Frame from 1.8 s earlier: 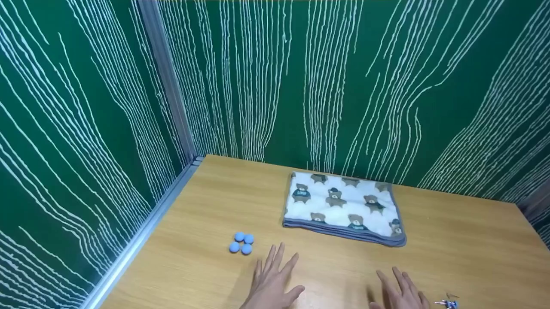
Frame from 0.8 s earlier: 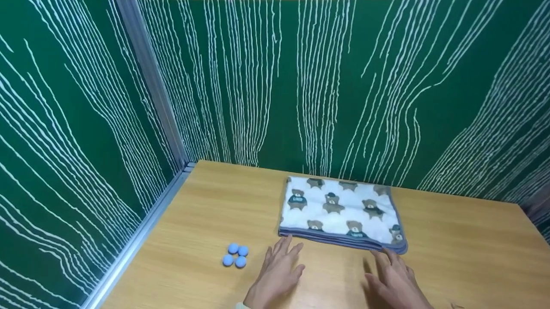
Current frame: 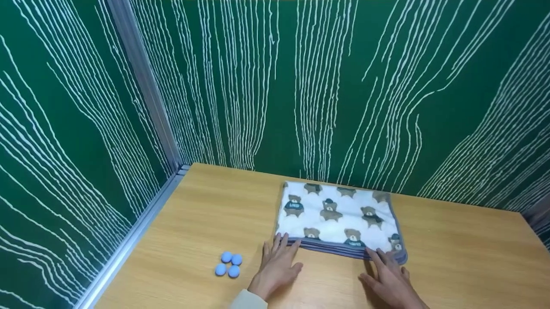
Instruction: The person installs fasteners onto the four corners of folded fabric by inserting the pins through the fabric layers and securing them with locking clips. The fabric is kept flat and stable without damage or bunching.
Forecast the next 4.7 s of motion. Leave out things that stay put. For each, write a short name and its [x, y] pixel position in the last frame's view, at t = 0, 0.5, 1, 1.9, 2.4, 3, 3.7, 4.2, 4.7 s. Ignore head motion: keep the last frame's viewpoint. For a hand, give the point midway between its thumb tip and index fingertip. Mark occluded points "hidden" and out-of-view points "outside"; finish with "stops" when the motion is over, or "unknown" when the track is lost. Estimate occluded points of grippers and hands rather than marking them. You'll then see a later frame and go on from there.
folded white teddy-bear fabric: [339, 220] [337, 228] [335, 238] [333, 265] [333, 278] [331, 286] stops
left hand: [312, 248] [307, 256] [301, 272] [293, 300] outside outside outside outside outside
right hand: [373, 258] [371, 270] [372, 289] outside outside outside outside outside outside

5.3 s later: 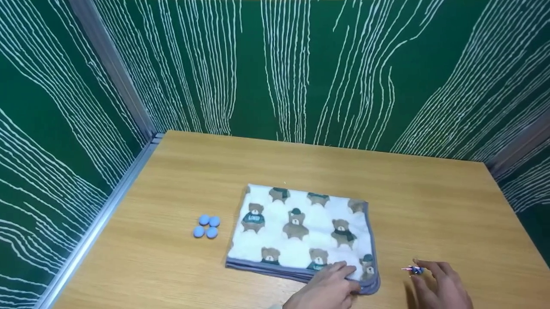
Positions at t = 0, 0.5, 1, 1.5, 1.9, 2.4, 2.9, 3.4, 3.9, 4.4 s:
blue-headed metal pin: hidden hidden hidden [404, 261] [401, 255] [397, 259] [392, 263] [387, 268] [369, 259] [358, 252]
left hand: [369, 292] [367, 288] [367, 285] [368, 284] [367, 283] [368, 282] [370, 271] [364, 257] [360, 250] [354, 247]
right hand: [421, 266] [421, 267] [420, 272] [417, 269] [411, 260] [411, 266] [407, 267] [399, 270] [380, 260] [366, 252]

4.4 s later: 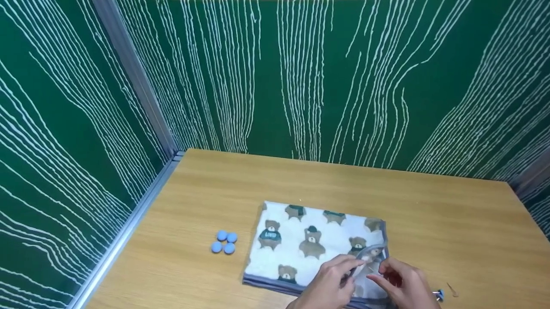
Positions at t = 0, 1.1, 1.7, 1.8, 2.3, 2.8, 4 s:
blue-headed metal pin: [376, 273] [368, 267] [367, 268] [367, 268] [368, 270] stops
left hand: [372, 267] [375, 271] [373, 275] [373, 276] [327, 269] [280, 250] [233, 243]
right hand: [385, 273] [375, 268] [374, 267] [374, 266] [375, 267] [375, 269] [377, 272]

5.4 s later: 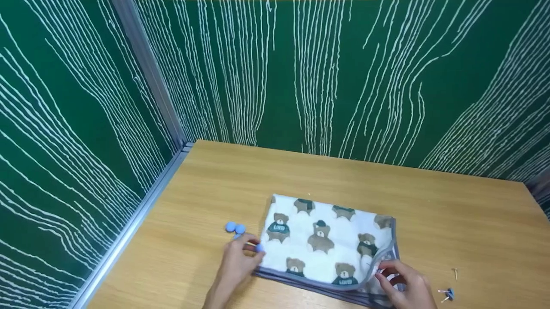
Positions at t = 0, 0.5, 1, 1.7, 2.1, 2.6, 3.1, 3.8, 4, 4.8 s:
round blue locking clip: [260, 248] [284, 252] [300, 253] [326, 256] [337, 258] [346, 260] [358, 262] [362, 264] [362, 263] [367, 266]
left hand: [273, 246] [297, 251] [314, 251] [341, 255] [351, 257] [361, 259] [372, 261] [376, 262] [377, 263] [382, 265]

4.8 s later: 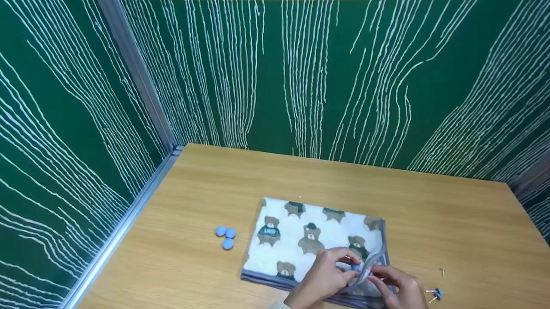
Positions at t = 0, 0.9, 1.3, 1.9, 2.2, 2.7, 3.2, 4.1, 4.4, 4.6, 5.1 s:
blue-headed metal pin: [370, 273] [368, 272] [368, 272] [357, 258] [351, 251] [330, 232] [319, 227] [313, 228] stops
left hand: [371, 266] [377, 268] [377, 266] [364, 251] [353, 239] [333, 225] [322, 220] [316, 226] [314, 230] [321, 238] [348, 256]
right hand: [380, 273] [380, 273] [377, 271] [380, 272] [381, 274] [384, 276] [387, 278] [399, 282] [400, 281] [401, 281] [408, 283]

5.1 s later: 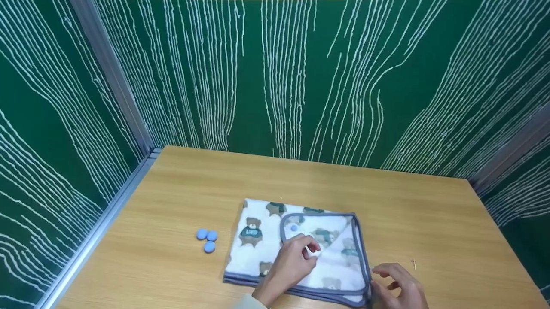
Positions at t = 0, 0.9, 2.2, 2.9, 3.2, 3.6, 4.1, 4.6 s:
blue-headed metal pin: hidden hidden [405, 290] [406, 300] [407, 302] [407, 301] [408, 298] [406, 292]
left hand: [328, 252] [344, 278] [355, 290] [359, 297] [360, 298] [362, 298] [365, 289] [364, 277]
right hand: [383, 274] [406, 278] [415, 287] [415, 299] [418, 303] [416, 302] [417, 300] [418, 294]

